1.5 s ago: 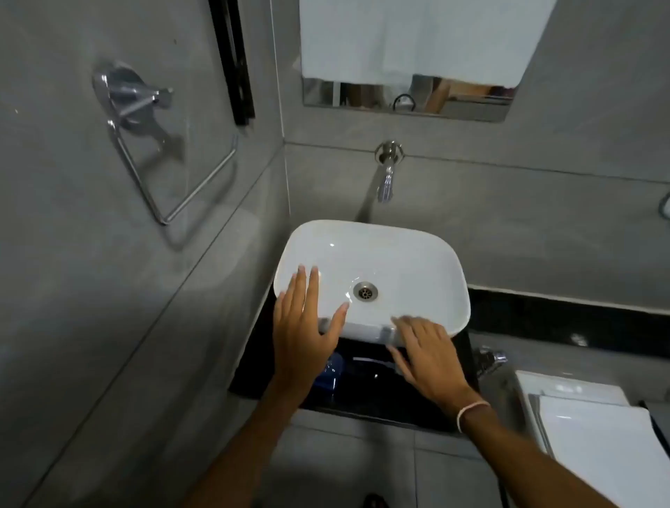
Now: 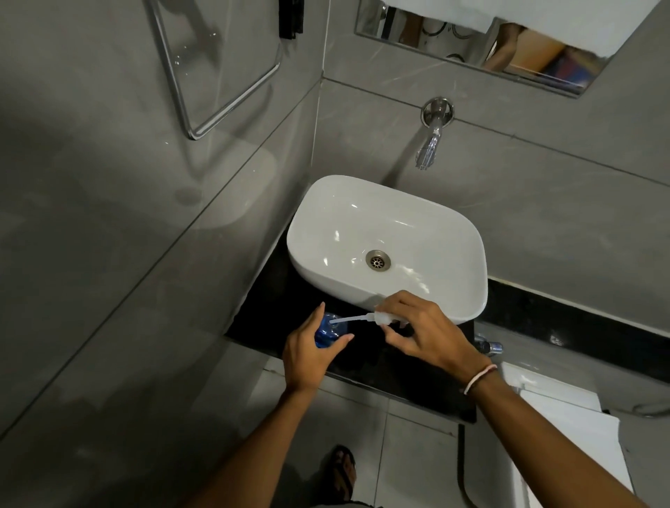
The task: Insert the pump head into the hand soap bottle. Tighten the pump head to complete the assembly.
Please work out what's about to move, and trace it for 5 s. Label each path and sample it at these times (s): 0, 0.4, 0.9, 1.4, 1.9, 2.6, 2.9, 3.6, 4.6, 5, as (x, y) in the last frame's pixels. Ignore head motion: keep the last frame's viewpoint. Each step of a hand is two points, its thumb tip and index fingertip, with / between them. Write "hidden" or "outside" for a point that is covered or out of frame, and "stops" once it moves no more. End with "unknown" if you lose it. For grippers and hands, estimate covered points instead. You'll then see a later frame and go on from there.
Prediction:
white pump head with tube: (375, 317) (343, 309) (335, 314) stops
left hand: (351, 339)/(322, 307) (351, 337)/(320, 307) (350, 336)/(321, 306) (347, 339)/(320, 305) (345, 341)/(319, 307) (346, 337)/(320, 304) (343, 341)/(320, 306) (342, 341)/(319, 306) stops
right hand: (383, 324)/(376, 310) (350, 315)/(340, 307) (322, 329)/(338, 311) (336, 335)/(333, 314) (327, 335)/(334, 310) (330, 333)/(334, 313) (328, 335)/(331, 311) (326, 334)/(328, 314) (324, 329)/(327, 311) (325, 325)/(328, 310)

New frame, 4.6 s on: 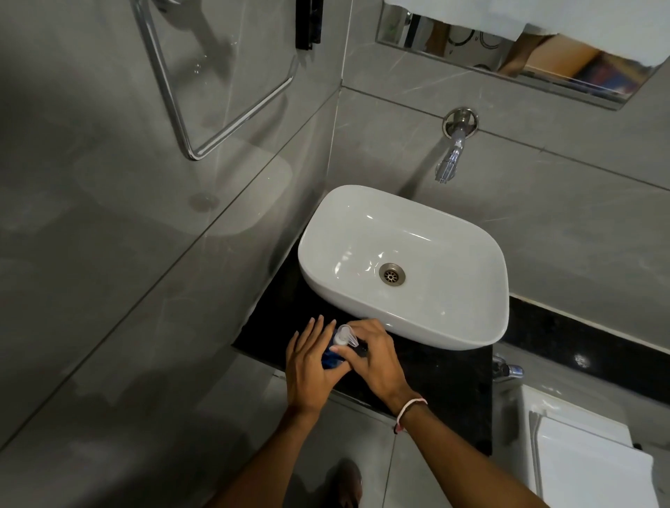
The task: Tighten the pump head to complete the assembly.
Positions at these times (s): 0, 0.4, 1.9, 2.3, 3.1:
blue hand soap bottle: (333, 355) (331, 355) (334, 353) (333, 352) (282, 320)
white pump head with tube: (344, 337) (344, 336) (342, 338) (342, 337) (287, 306)
left hand: (348, 360)/(329, 323) (346, 362)/(330, 323) (351, 361)/(329, 328) (351, 360)/(329, 327) (305, 326)/(284, 307)
right hand: (332, 347)/(336, 328) (333, 343)/(337, 327) (338, 348)/(337, 324) (339, 351)/(336, 325) (299, 309)/(298, 312)

